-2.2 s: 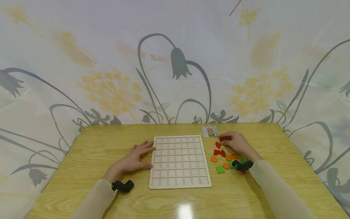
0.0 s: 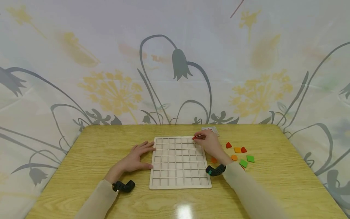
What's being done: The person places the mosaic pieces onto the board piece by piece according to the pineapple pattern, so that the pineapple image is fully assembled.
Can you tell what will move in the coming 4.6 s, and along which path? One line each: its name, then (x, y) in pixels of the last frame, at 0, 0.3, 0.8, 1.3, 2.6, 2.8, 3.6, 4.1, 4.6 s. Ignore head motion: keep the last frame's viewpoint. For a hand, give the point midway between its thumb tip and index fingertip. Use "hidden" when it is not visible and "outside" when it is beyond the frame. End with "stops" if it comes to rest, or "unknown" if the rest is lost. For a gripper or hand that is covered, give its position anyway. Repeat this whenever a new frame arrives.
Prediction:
red triangle mosaic piece: (195, 137) (182, 143) (179, 144) stops
orange square mosaic piece: (237, 150) (237, 150) (237, 150) (237, 150) (237, 149) (237, 149) (236, 148) (211, 149) (185, 150)
right hand: (195, 138) (182, 144) (179, 145) (179, 146) (227, 141) (235, 147) (235, 148) (211, 148) (186, 151)

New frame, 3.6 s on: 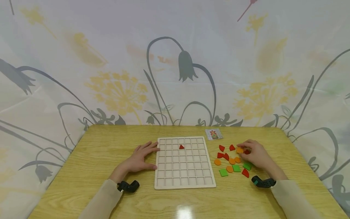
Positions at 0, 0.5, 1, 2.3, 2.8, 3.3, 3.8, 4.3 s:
orange square mosaic piece: (240, 150) (215, 151) (189, 151) (182, 152) stops
right hand: (239, 150) (214, 150) (189, 152) (183, 153) (188, 147) (218, 144) (246, 149) (246, 151)

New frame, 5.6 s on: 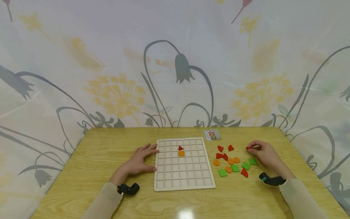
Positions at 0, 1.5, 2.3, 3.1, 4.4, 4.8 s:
red quarter-circle mosaic piece: (249, 148) (193, 151) (187, 153) stops
right hand: (247, 148) (194, 150) (189, 151) (189, 152) (201, 145) (231, 144)

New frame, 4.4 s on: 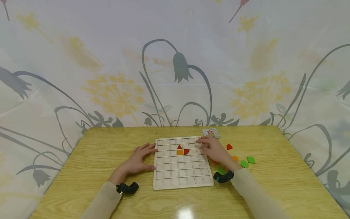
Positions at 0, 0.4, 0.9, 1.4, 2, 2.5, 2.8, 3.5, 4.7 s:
red quarter-circle mosaic piece: (229, 147) (229, 147) (229, 147) (229, 147) (232, 145) (228, 140) (216, 142) (190, 146) (174, 151)
right hand: (199, 144) (229, 143) (230, 144) (230, 147) (232, 146) (228, 140) (217, 142) (189, 148) (176, 150)

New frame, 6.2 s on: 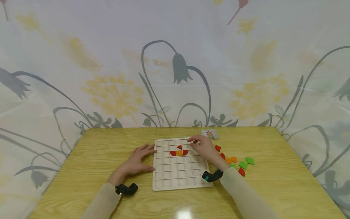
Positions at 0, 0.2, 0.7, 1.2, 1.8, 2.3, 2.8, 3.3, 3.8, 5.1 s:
orange round mosaic piece: (234, 159) (234, 159) (234, 159) (234, 159) (234, 159) (234, 159) (234, 159) (239, 155) (240, 148) (185, 158)
right hand: (190, 143) (183, 148) (180, 148) (180, 149) (214, 142) (239, 154) (234, 158) (238, 154) (239, 146) (185, 158)

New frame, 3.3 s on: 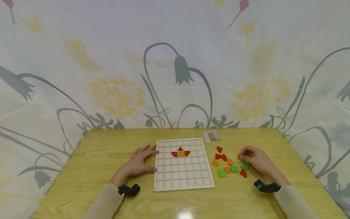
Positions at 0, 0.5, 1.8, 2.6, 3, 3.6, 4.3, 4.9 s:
orange round mosaic piece: (240, 156) (241, 149) (187, 159) (182, 161) stops
right hand: (240, 155) (240, 147) (186, 159) (183, 161) (182, 161) (215, 155) (235, 159) (224, 156)

